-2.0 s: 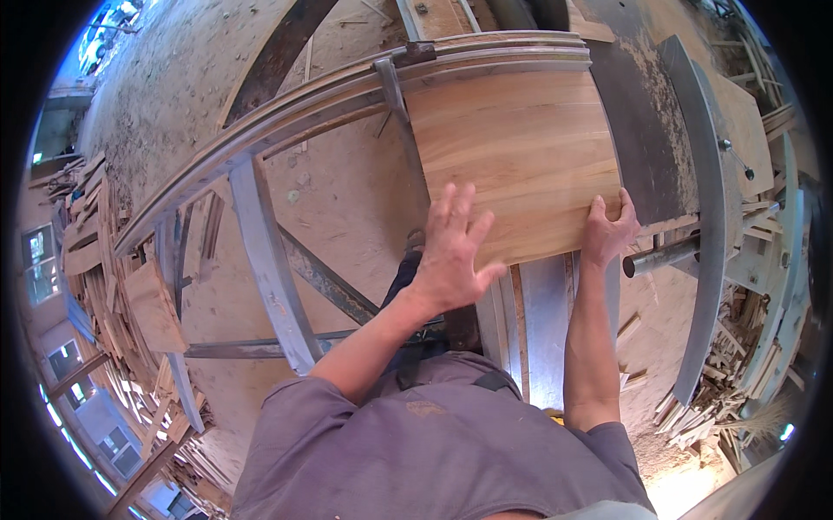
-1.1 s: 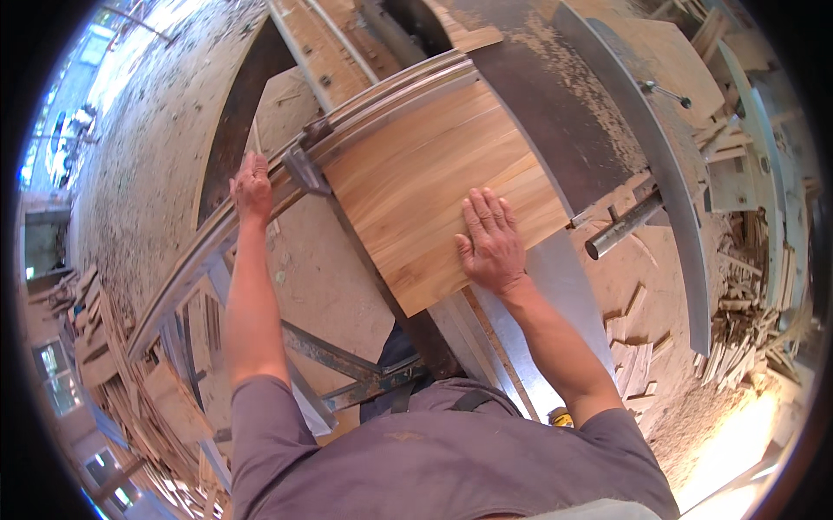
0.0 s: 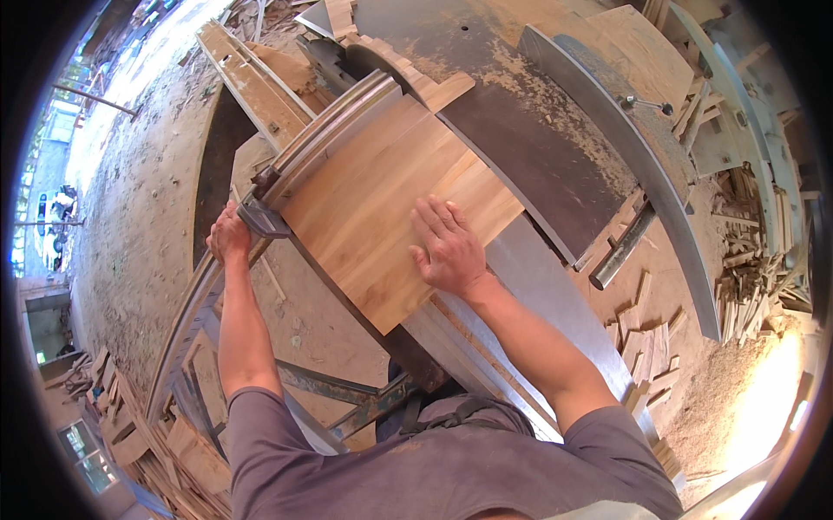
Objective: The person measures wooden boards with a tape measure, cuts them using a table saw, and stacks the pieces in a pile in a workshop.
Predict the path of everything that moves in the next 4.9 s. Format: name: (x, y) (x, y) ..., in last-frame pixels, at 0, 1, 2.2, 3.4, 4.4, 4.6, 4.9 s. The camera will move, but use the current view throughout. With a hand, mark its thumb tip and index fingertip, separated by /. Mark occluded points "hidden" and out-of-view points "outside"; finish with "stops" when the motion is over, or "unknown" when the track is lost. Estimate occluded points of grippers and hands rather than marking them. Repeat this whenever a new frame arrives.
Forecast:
square wooden panel: (397, 208) (347, 162) (428, 241) (285, 383) (283, 353) (285, 364) (334, 378)
saw sliding table with crosscut fence: (234, 234) (206, 184) (246, 335) stops
left hand: (231, 201)/(234, 211) (215, 164)/(220, 173) (360, 298)/(325, 290) (275, 450)/(280, 435) (257, 422)/(262, 410) (268, 432)/(273, 418) (330, 459)/(329, 443)
right hand: (415, 248)/(417, 213) (374, 193)/(374, 160) (487, 245)/(501, 211) (333, 375)/(329, 354) (338, 338)/(335, 326) (343, 351)/(336, 334) (444, 368)/(431, 346)

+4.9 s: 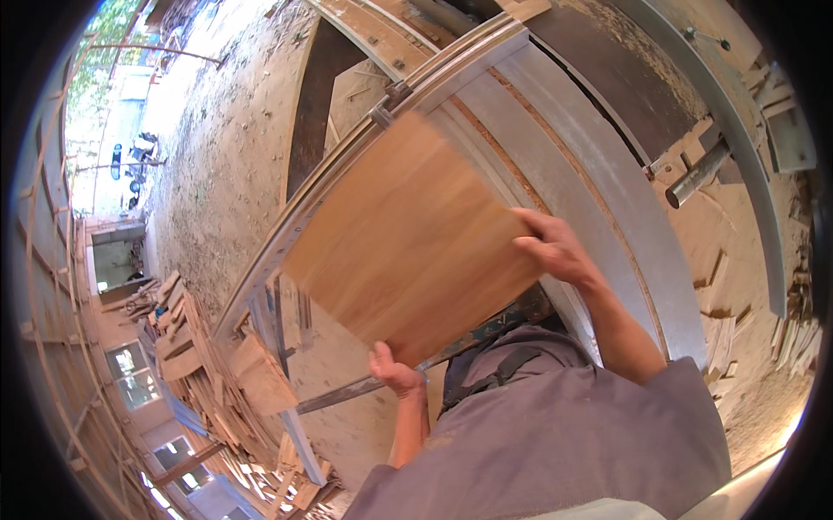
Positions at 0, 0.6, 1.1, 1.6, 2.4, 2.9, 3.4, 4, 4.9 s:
square wooden panel: (406, 240) (548, 156) (512, 146) (509, 141) (504, 136) (506, 134) (509, 118) (505, 109) (442, 52)
saw sliding table with crosscut fence: (325, 175) (325, 175) (325, 175) (325, 175) (337, 160) (342, 154) (348, 132) (344, 124) (312, 69)
left hand: (379, 341)/(383, 326) (514, 219)/(475, 200) (526, 238)/(467, 202) (521, 243)/(491, 218) (345, 127)/(346, 141) (344, 122)/(343, 136) (340, 128)/(340, 138) (334, 120)/(332, 128) (310, 75)/(310, 82)
right hand: (518, 237)/(509, 217) (640, 148)/(644, 160) (604, 109)/(612, 118) (600, 117)/(602, 107) (582, 152)/(586, 125) (597, 134)/(607, 113) (530, 168)/(535, 135) (516, 155)/(521, 123) (457, 87)/(460, 60)

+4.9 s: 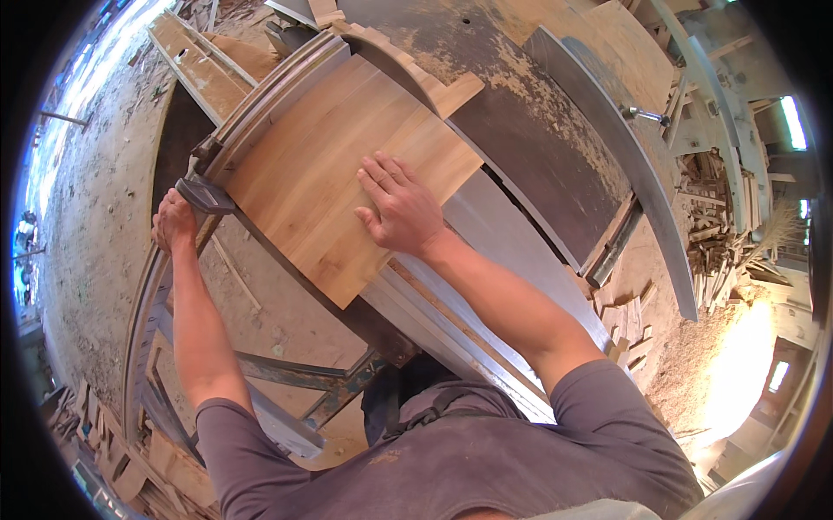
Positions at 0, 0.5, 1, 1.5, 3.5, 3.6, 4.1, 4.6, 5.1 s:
square wooden panel: (349, 175) (304, 137) (315, 149) (370, 201) (518, 334) stops
wooden rail with tenons and mortise: hidden hidden hidden hidden (514, 408) (513, 407) (509, 396) (504, 399) (510, 390)
saw sliding table with crosscut fence: (180, 221) (157, 179) (156, 192) (193, 253) (267, 362) stops
left hand: (171, 188)/(173, 192) (158, 161)/(161, 167) (165, 163)/(168, 172) (198, 214)/(192, 213) (464, 395)/(454, 365) (460, 392)/(450, 365) (434, 385)/(432, 370) (408, 387)/(414, 384) (420, 396)/(382, 368)
right hand: (364, 212)/(365, 173) (319, 166)/(321, 130) (336, 172)/(337, 138) (404, 237)/(401, 202) (540, 414)/(556, 412) (537, 413)/(552, 410) (567, 403)/(583, 385) (575, 398)/(578, 386) (574, 396)/(579, 375)

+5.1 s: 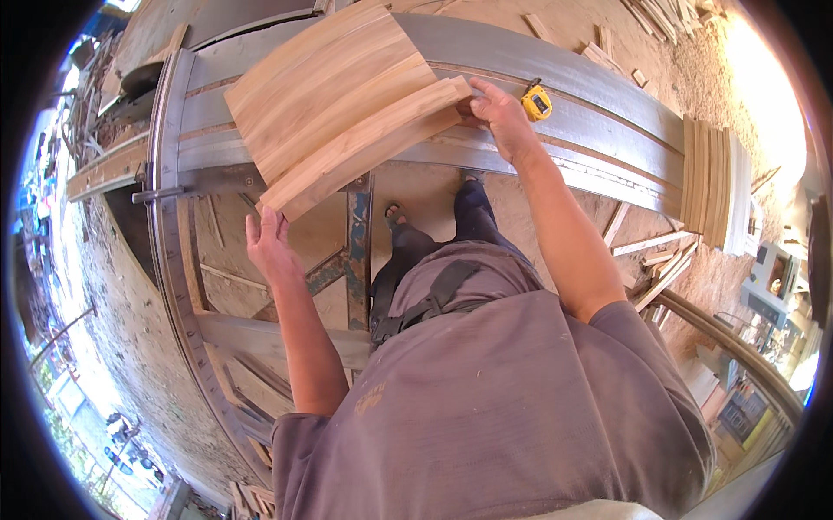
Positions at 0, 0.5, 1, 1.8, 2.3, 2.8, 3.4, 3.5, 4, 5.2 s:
wooden rail with tenons and mortise: (367, 143) (367, 144) (358, 148) (355, 155) (360, 154) stops
right hand: (470, 100)/(468, 82) (462, 128)/(478, 94) (460, 96)/(491, 84) (470, 89)/(473, 92) (468, 99)/(483, 90) (465, 98)/(485, 90) (466, 97)/(483, 91) (466, 98)/(487, 91) (461, 99)/(488, 87) (465, 122)/(484, 89)

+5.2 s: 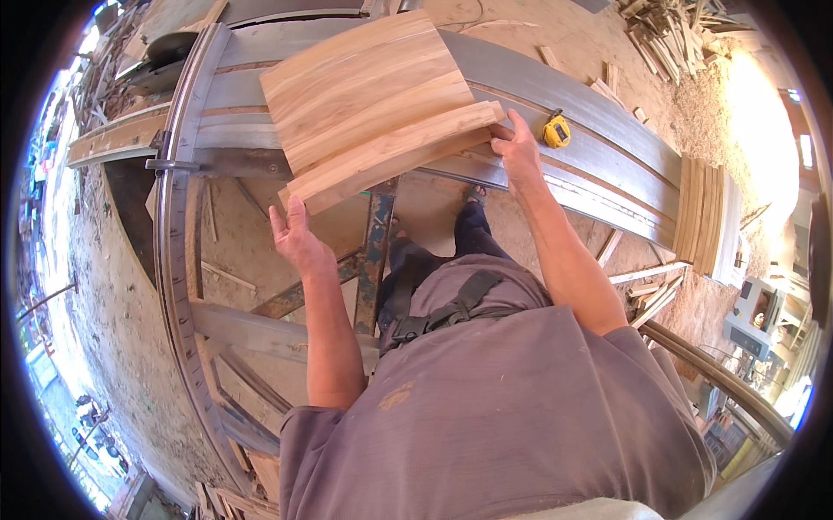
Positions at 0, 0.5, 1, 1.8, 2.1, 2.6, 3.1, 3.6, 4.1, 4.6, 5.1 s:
square wooden panel: (367, 91) (365, 101) (376, 104) (592, 111) (633, 162) (705, 190) (735, 243) (738, 242) (732, 240) (732, 240) hidden
wooden rail with tenons and mortise: (393, 153) (385, 159) (500, 99) (630, 185) (628, 182) (626, 177) (624, 174) (620, 175) (624, 161) (632, 148) hidden
left hand: (294, 199)/(273, 205) (290, 202)/(275, 207) (299, 188)/(307, 181) (520, 181)/(506, 148) (605, 225)/(600, 205) (669, 217)/(658, 199) (640, 226)/(621, 198) (598, 226)/(592, 201) (602, 242)/(589, 211) (474, 270)/(458, 253) (457, 354)/(435, 351)
right hand: (492, 141)/(509, 113) (468, 139)/(465, 99) (523, 145)/(528, 127) (599, 188)/(581, 167) (628, 209)/(622, 196) (696, 254)/(700, 238) (698, 287)/(717, 291) (699, 257)/(719, 256) (616, 210)/(641, 188) (630, 185)/(641, 174) (472, 263)/(446, 276)

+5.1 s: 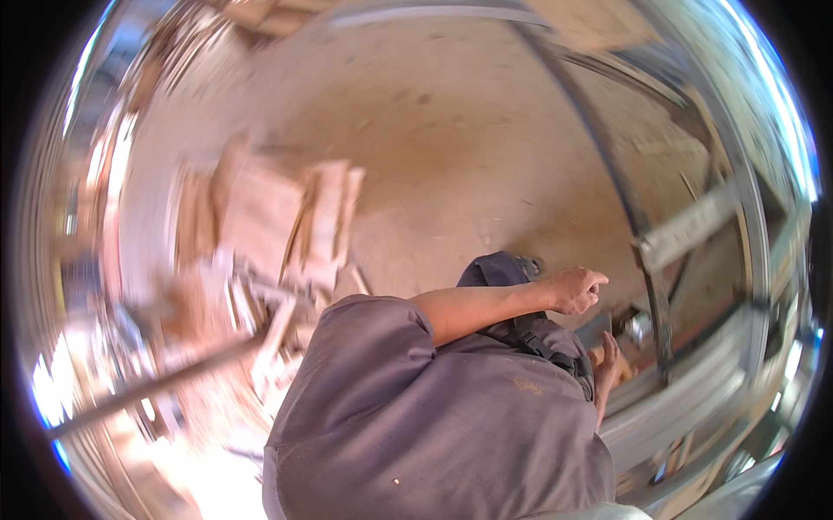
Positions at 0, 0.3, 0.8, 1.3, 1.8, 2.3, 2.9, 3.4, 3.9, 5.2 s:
wooden panel with uneven ends: (263, 214) (263, 214) (260, 216) (266, 206) (332, 197) (622, 250) (717, 369) (720, 379) (721, 374) (728, 365)
metal flip stop: hidden hidden hidden hidden hidden (757, 305) (757, 305) (757, 305) (760, 295) (749, 263)
left hand: (593, 299)/(601, 283) (432, 266)/(431, 255) (290, 271)/(285, 279) (287, 254)/(295, 254) (303, 258)/(305, 248) (497, 190)/(501, 175) (681, 331)/(680, 326) (731, 312)/(729, 286) (763, 301)/(752, 289) (762, 242)/(760, 227)
right hand: (593, 355)/(605, 334) (597, 297)/(597, 273) (513, 301)/(514, 287) (344, 218)/(348, 212) (395, 241)/(388, 221) (628, 370)/(636, 335) (660, 433)/(670, 437) (667, 384)/(691, 383) (679, 378)/(701, 376) (711, 362)/(721, 365)

